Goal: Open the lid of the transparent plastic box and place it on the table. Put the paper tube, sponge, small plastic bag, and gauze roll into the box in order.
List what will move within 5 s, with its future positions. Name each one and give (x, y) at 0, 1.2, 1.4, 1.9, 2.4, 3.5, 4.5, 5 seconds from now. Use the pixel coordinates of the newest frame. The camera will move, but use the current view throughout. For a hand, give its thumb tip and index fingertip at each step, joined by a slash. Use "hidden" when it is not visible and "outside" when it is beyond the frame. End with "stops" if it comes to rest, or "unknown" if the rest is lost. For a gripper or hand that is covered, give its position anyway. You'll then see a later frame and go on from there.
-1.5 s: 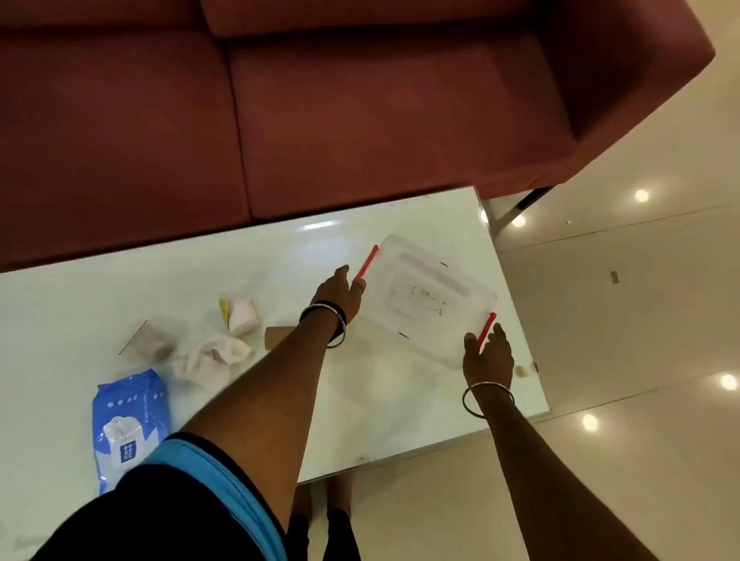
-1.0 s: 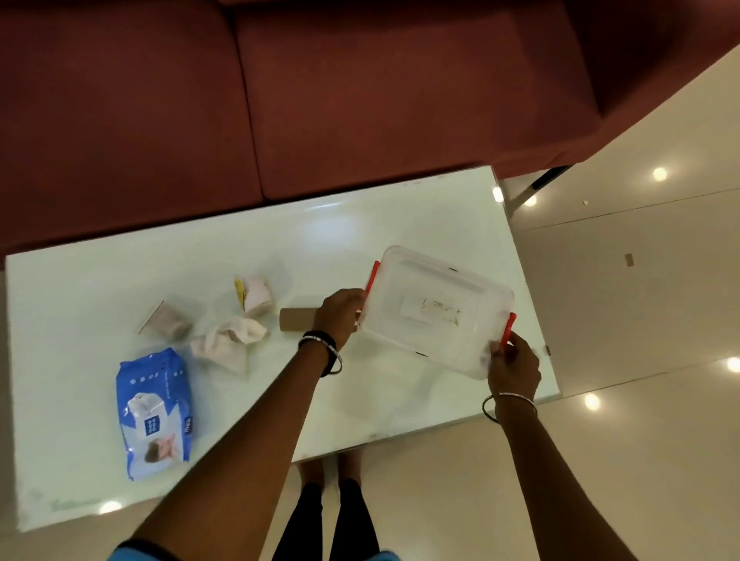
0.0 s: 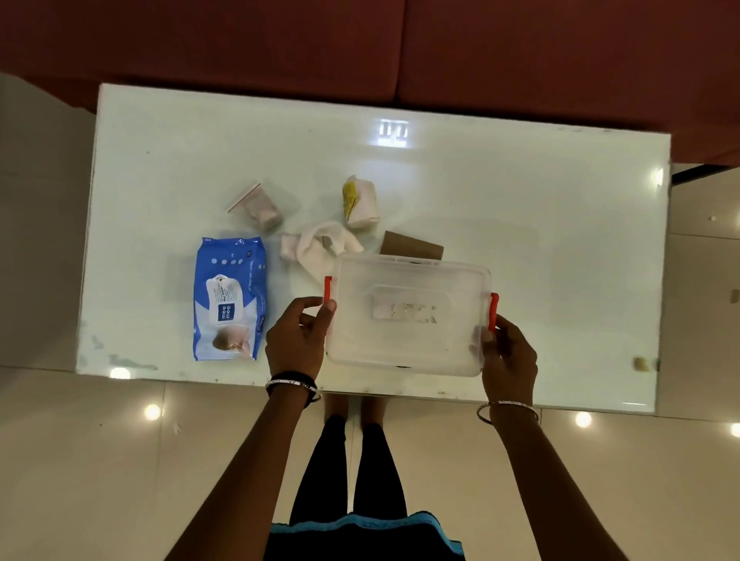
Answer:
clear plastic lid: (409, 312) (410, 314) (411, 315) (416, 315) (417, 316) (615, 348) (550, 276) (547, 273)
left hand: (328, 299)/(323, 301) (324, 305)/(336, 307) (324, 305)/(336, 307) (323, 306)/(332, 320) (326, 304)/(332, 319) (325, 315)/(339, 320) (324, 313)/(337, 317) (308, 267)/(313, 268)
right hand: (486, 330)/(490, 317) (475, 342)/(473, 331) (504, 323)/(503, 314) (308, 322)/(314, 290) (324, 321)/(322, 272) (644, 409)/(688, 375) (566, 362)/(553, 344) (417, 255)/(419, 234)

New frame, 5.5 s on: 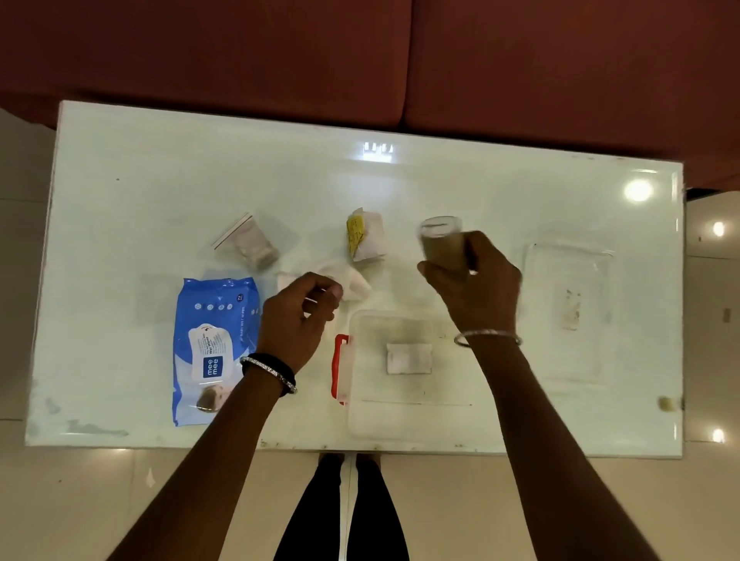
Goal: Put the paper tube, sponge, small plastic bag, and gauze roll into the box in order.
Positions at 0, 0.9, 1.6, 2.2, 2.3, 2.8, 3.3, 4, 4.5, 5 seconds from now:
brown paper tube: (443, 244) (371, 352) stops
yellow and white sponge packet: (365, 235) (365, 235) (365, 235) (413, 274) (426, 326) (407, 342) stops
small zip bag with greyish contents: (249, 242) (249, 242) (249, 242) (249, 242) (249, 242) (249, 242) (249, 242) (249, 242) (253, 230) (447, 333)
small zip bag with white contents: (287, 282) (287, 282) (287, 282) (287, 282) (287, 282) (287, 282) (285, 287) (273, 304) (252, 321) (310, 336)
left hand: (333, 287)/(334, 289) (355, 342)/(349, 330) (329, 318)/(330, 319) (325, 314)/(326, 310) (339, 324)/(333, 317) (350, 343)/(346, 333) (278, 302)/(275, 270) (288, 310)/(256, 295) (263, 320)/(242, 320) (315, 351)/(305, 333)
right hand: (421, 265)/(448, 255) (361, 353)/(379, 354) (349, 220)/(388, 215) (407, 279)/(411, 257) (424, 336)/(427, 308) (396, 335)/(416, 327) (439, 317)/(438, 319) (265, 229)/(280, 224) (242, 242)/(265, 225) (442, 339)/(448, 310)

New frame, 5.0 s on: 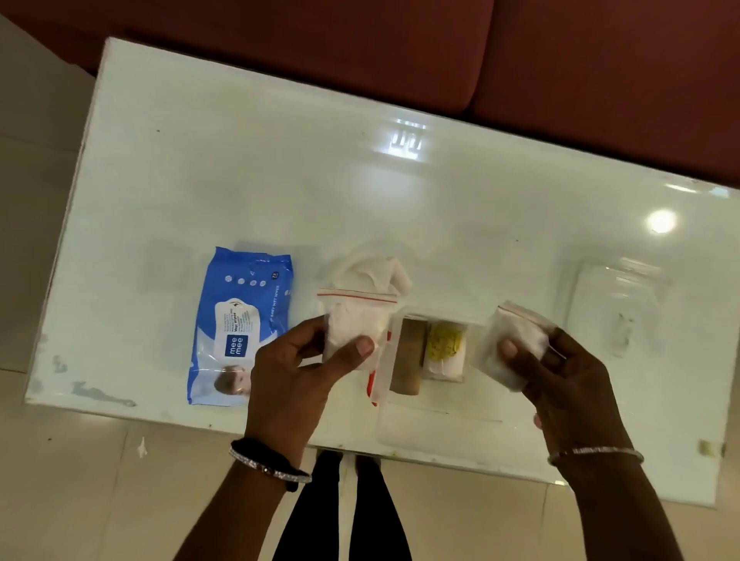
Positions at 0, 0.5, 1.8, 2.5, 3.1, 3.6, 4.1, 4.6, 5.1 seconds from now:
small zip bag with greyish contents: (512, 345) (486, 356) (487, 355) (487, 355) (487, 355) (487, 355) hidden hidden hidden
small zip bag with white contents: (356, 327) (426, 387) (452, 394) (474, 401) (474, 398) (470, 405) stops
white gauze roll: (372, 275) (372, 275) (372, 275) (372, 275) (372, 275) (372, 275) (377, 280) (391, 254) (415, 292)
left hand: (368, 346)/(352, 323) (445, 410)/(410, 373) (395, 403)/(398, 360) (424, 379)/(458, 344) (426, 381)/(458, 339) (437, 375)/(454, 356) (333, 297)/(341, 287) (349, 267)/(349, 247) (390, 303)/(390, 274)
right hand: (510, 351)/(512, 319) (473, 353)/(495, 350) (444, 396)/(461, 396) (461, 396)/(483, 406) (482, 399)/(501, 387) (498, 371)/(500, 366) (395, 273)/(408, 265) (383, 264)/(407, 254) (395, 323)/(433, 289)

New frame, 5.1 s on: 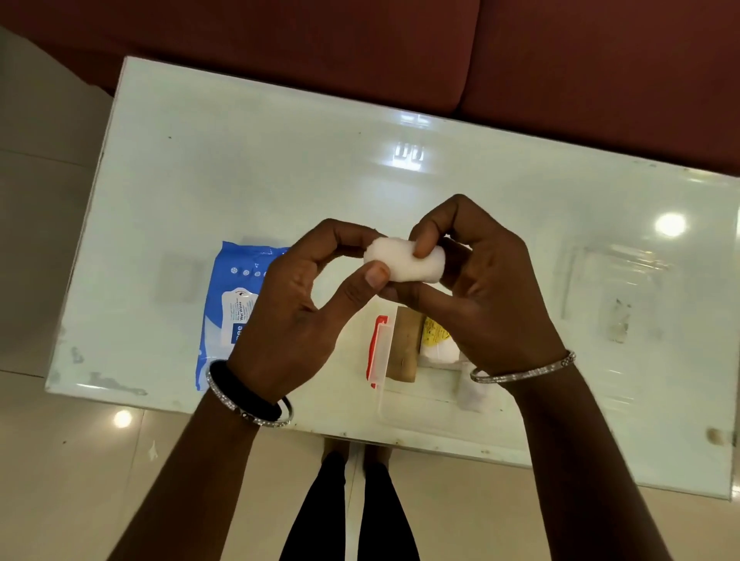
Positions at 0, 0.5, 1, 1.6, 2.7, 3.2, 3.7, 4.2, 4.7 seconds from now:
white gauze roll: (405, 260) (345, 295) (350, 280) (376, 279) (357, 302) (366, 312) (370, 318) (365, 317) (371, 319)
left hand: (379, 265)/(380, 241) (348, 304)/(359, 245) (335, 307)/(330, 266) (347, 277)/(351, 277) (371, 303)/(373, 276) (361, 294)/(370, 292) (356, 296)/(365, 279) (364, 312)/(370, 291) (368, 322)/(373, 291)
right hand: (385, 285)/(419, 252) (348, 319)/(363, 275) (361, 307)/(369, 268) (391, 287)/(393, 265) (389, 284)/(373, 271) (376, 321)/(380, 289) (383, 318)/(383, 293) (393, 315)/(392, 292) (397, 324)/(393, 288)

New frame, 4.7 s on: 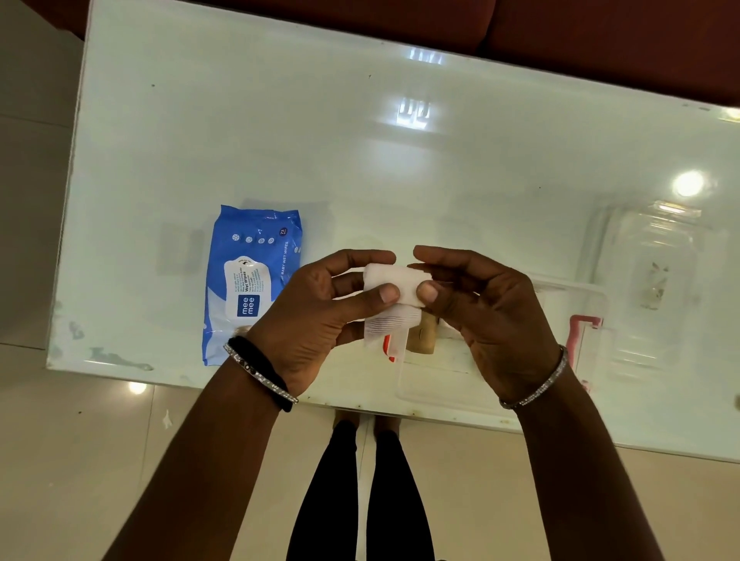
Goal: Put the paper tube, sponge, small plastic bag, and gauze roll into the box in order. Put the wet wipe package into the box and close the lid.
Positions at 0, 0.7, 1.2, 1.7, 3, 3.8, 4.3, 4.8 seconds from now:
white gauze roll: (397, 289) (407, 292) (423, 307) (448, 332) hidden hidden hidden hidden
blue wet wipe package: (249, 285) (249, 285) (249, 285) (249, 285) (249, 285) (250, 298) (280, 297) (491, 334)
left hand: (394, 293)/(395, 257) (394, 270)/(403, 269) (422, 303)/(426, 275) (442, 346)/(450, 317) (295, 336)/(293, 325) (228, 337)/(235, 331) (208, 335)/(219, 318) (410, 319)/(413, 320)
right hand: (425, 294)/(418, 254) (431, 307)/(425, 274) (446, 303)/(438, 281) (470, 336)/(458, 318) (437, 328)/(448, 334) (275, 228)/(286, 231) (361, 243)/(362, 260) (585, 342)/(581, 336)

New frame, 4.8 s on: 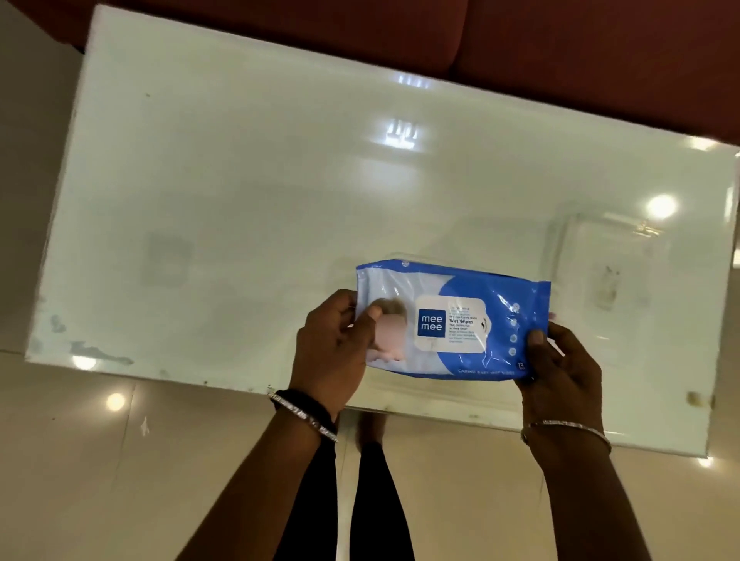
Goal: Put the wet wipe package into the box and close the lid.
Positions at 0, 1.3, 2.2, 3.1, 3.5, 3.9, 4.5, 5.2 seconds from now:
clear plastic lid: (608, 286) (608, 286) (608, 286) (645, 277) (602, 273) (512, 321) (471, 336) (466, 333)
left hand: (375, 306)/(379, 309) (448, 351)/(452, 289) (555, 255)/(549, 260) (655, 160)/(619, 195) (562, 184)/(553, 190) (431, 294)/(424, 254) (387, 309)/(376, 274) (379, 315)/(364, 291)
right hand: (534, 329)/(529, 322) (447, 345)/(483, 295) (641, 349)/(630, 339) (690, 358)/(661, 359) (682, 327)/(701, 326) (619, 327)/(619, 313) (563, 341)/(570, 326) (556, 341)/(542, 327)

